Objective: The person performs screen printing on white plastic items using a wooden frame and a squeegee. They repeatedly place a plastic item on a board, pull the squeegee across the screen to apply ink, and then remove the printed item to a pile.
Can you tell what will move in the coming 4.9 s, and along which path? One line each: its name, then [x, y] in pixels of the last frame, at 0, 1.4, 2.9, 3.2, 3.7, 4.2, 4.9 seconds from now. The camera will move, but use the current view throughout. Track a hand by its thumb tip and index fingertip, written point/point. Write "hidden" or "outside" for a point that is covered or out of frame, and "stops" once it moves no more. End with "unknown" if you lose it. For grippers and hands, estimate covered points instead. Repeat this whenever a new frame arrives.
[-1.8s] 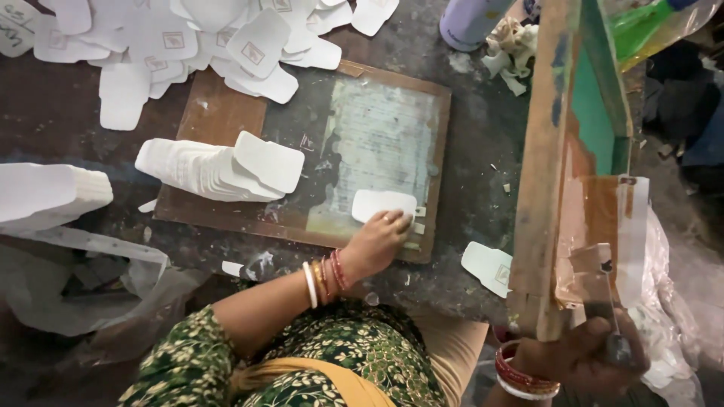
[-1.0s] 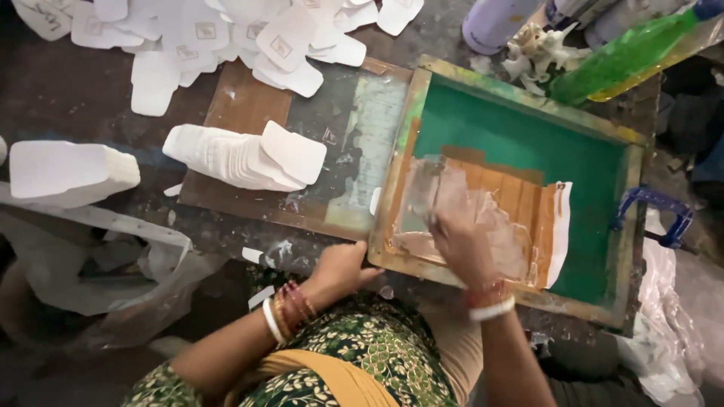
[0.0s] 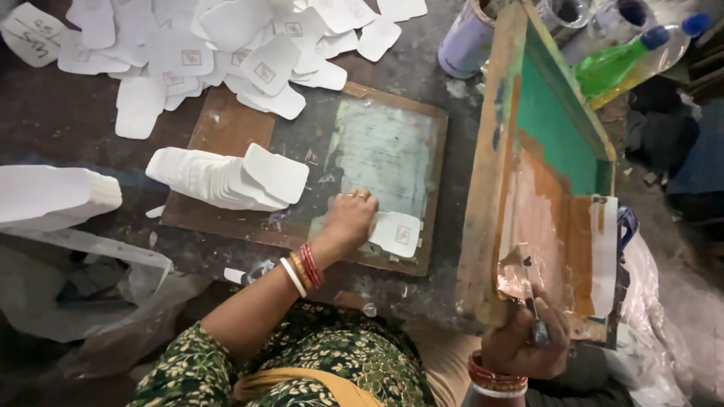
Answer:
wooden screen printing frame with green mesh: [543, 175] [583, 182] [525, 175] [538, 171] [542, 176] [557, 175] [531, 174]
ink-stained squeegee: [525, 285] [593, 295] [492, 272] [512, 276] [519, 283] [568, 286] [505, 276]
flat white plastic piece: hidden [391, 218] [388, 223] [398, 226] [258, 86] stops
flat white plastic piece: [276, 173] [276, 173] [276, 173] [276, 173] [283, 174] [376, 201] [386, 214]
left hand: [374, 217]/[372, 207] [402, 246]/[415, 235] [391, 266]/[390, 242] [372, 217]/[372, 207] [299, 209]/[299, 195] [389, 231]/[401, 221] [400, 269]/[410, 261]
right hand: [529, 309]/[543, 302] [603, 328]/[616, 329] [497, 290]/[508, 283] [517, 295]/[529, 288] [523, 302]/[534, 297] [571, 318]/[587, 315] [503, 284]/[516, 279]

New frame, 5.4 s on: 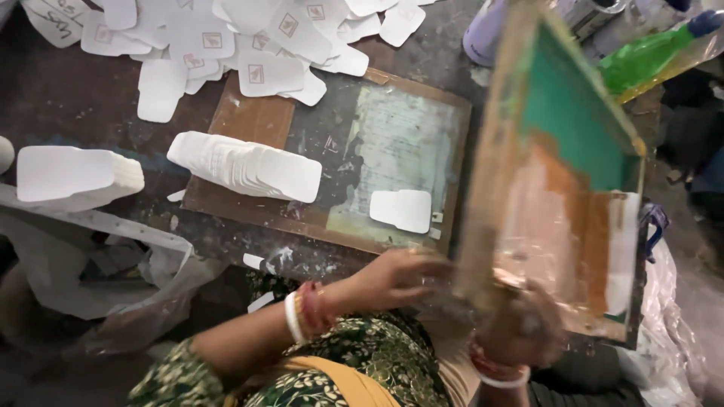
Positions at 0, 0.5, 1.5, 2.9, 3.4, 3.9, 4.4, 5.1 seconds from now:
wooden screen printing frame with green mesh: [554, 175] [595, 177] [506, 202] [567, 189] [576, 176] [583, 177] [507, 205] [539, 187]
ink-stained squeegee: [515, 283] [595, 297] [421, 197] [562, 309] [582, 300] [591, 293] [440, 221] [500, 287]
flat white plastic piece: [400, 210] [403, 212] [375, 213] hidden hidden hidden hidden hidden
flat white plastic piece: [291, 176] [291, 176] [291, 176] [288, 187] [401, 192] [401, 216] [384, 221] [384, 221]
left hand: [431, 284]/[439, 265] [414, 247]/[424, 240] [375, 283]/[354, 268] [306, 213]/[308, 201] [406, 228]/[420, 216] [410, 250]/[421, 243] [383, 279]/[362, 266] [409, 281]/[423, 266]
right hand: [510, 297]/[519, 292] [599, 327]/[611, 324] [421, 226]/[414, 214] [559, 325]/[571, 336] [586, 332]/[599, 330] [596, 329]/[611, 325] [429, 241]/[433, 236] [478, 293]/[493, 288]

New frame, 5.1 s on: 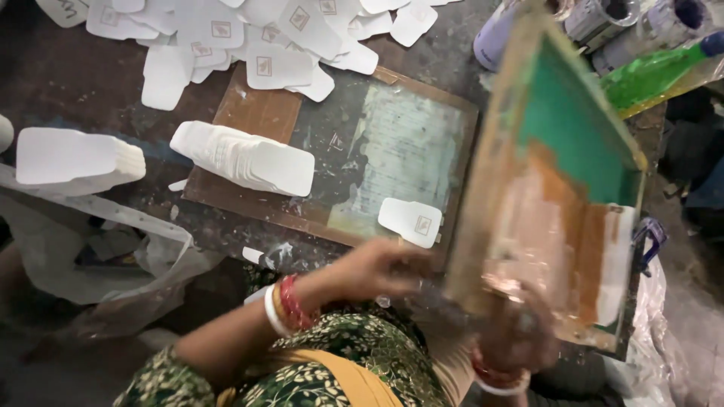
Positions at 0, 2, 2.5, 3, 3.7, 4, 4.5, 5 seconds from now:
wooden screen printing frame with green mesh: [552, 187] hidden hidden [609, 177] [606, 164] [530, 182] [608, 171] [639, 178]
ink-stained squeegee: [506, 285] hidden hidden [604, 294] [577, 278] [442, 243] [587, 300] [639, 292]
flat white plastic piece: [409, 222] [257, 2] outside stops
flat white plastic piece: [283, 168] [283, 168] [292, 164] [380, 213] [413, 200] [413, 200] [414, 208] [411, 203]
left hand: [415, 275]/[428, 261] outside [305, 195]/[301, 185] [384, 234]/[389, 226] [412, 248]/[424, 243] [394, 253]/[390, 251] [428, 260]/[444, 241] [418, 234]/[432, 228]

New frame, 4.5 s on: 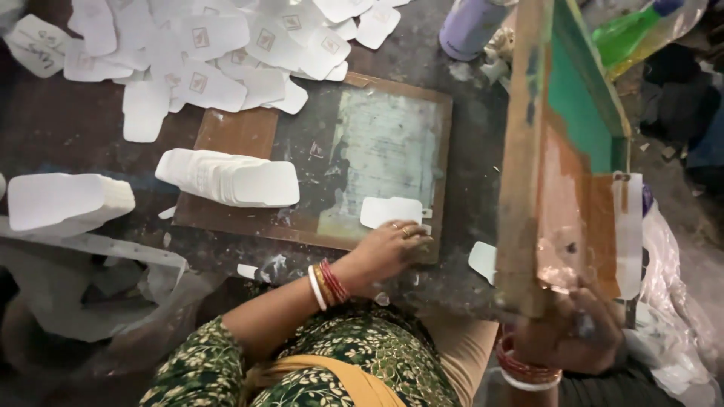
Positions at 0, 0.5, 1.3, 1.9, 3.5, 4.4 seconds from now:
wooden screen printing frame with green mesh: [566, 153] [596, 156] [491, 177] [486, 185] [591, 160] [514, 158]
ink-stained squeegee: [566, 283] [614, 268] [454, 228] [400, 218] [619, 272] [470, 251]
flat white plastic piece: [391, 214] [392, 208] [360, 204] [360, 204] hidden hidden
flat white plastic piece: [267, 183] [267, 183] [267, 183] [267, 183] [359, 210] [386, 209]
left hand: [416, 262]/[429, 241] [405, 238]/[419, 230] [372, 272]/[348, 260] [374, 277]/[346, 263] [375, 233]/[379, 226] [396, 274]/[399, 272]
right hand: [564, 297]/[578, 292] [627, 307]/[640, 303] [451, 236]/[455, 235] [403, 240]/[394, 227] [617, 337]/[627, 329] [475, 263]/[486, 254]

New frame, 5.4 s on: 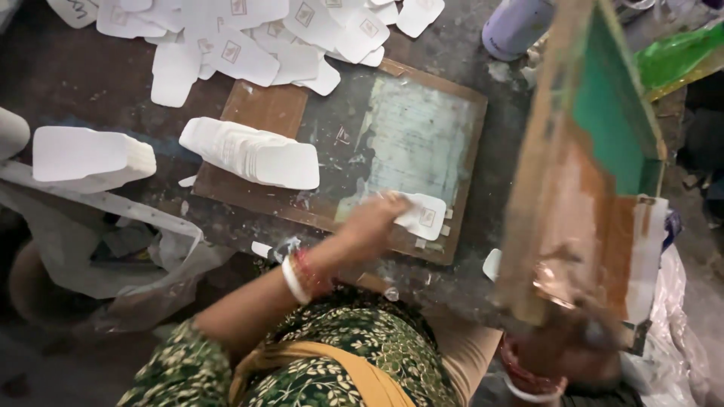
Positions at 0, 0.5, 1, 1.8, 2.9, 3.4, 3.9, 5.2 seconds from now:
wooden screen printing frame with green mesh: [588, 170] [625, 178] [624, 182] [602, 162] [548, 181] [587, 174] [605, 179] [522, 198]
ink-stained squeegee: [566, 288] [648, 301] [637, 301] [598, 279] [491, 271] [555, 280] [618, 301] [441, 204]
flat white plastic piece: [415, 214] [314, 61] [280, 60] stops
flat white plastic piece: [287, 164] [327, 185] [366, 205] [409, 212] [409, 212] [376, 131] [294, 15] [294, 15]
flat white plastic piece: hidden hidden [282, 166] [282, 166] [282, 166] [282, 166] [282, 169] [384, 204]
left hand: [400, 226]/[414, 206] [332, 149]/[320, 128] [381, 234]/[380, 229] [420, 251]/[436, 248] [420, 286]/[416, 267] [348, 139]/[344, 137] [316, 196]/[313, 189] [390, 274]/[366, 260]
right hand: [564, 305]/[579, 301] [657, 353]/[663, 356] [648, 378]/[659, 380] [610, 314]/[624, 310] [492, 277]/[502, 267] [571, 310]/[584, 307] [608, 340]/[627, 332] [432, 224]/[439, 224]

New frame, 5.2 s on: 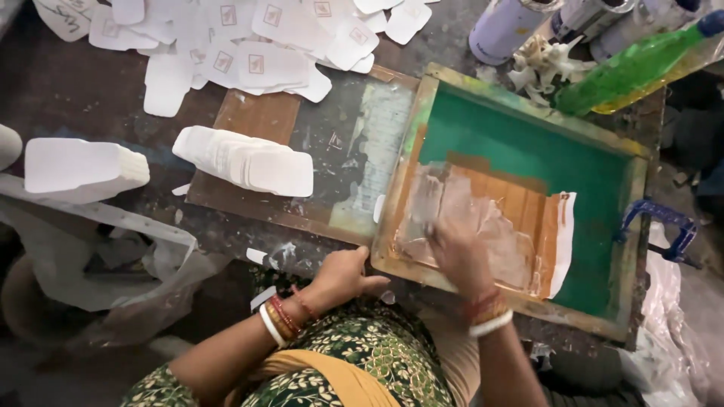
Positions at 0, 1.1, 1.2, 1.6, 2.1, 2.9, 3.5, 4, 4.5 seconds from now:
wooden screen printing frame with green mesh: [515, 201] [614, 170] [616, 173] [614, 172] [512, 201] [583, 180] [607, 185] [613, 180] [621, 182]
ink-stained squeegee: [436, 209] [633, 299] [634, 301] [627, 292] [435, 207] [572, 290] [632, 305] stops
flat white plastic piece: [282, 172] [402, 190] [408, 189] [405, 209] [379, 208] [408, 222] [272, 41] stops
flat white plastic piece: hidden [280, 174] [280, 174] [280, 174] [280, 174] [280, 174] [280, 182] [390, 202] [405, 213]
left hand: [386, 280]/[362, 266] [415, 223]/[427, 214] [418, 222]/[431, 216] [418, 245]/[427, 242] [385, 278]/[360, 267] [401, 223]/[400, 204] [305, 204]/[298, 184] [399, 233]/[414, 222] [418, 245]/[431, 237]
right hand: [427, 229]/[433, 228] [631, 336]/[642, 337] [638, 339]/[649, 338] [634, 329]/[641, 328] [429, 223]/[430, 218] [571, 306]/[579, 304] [630, 350]/[634, 332] [633, 340]/[637, 330] [643, 345]/[660, 337]

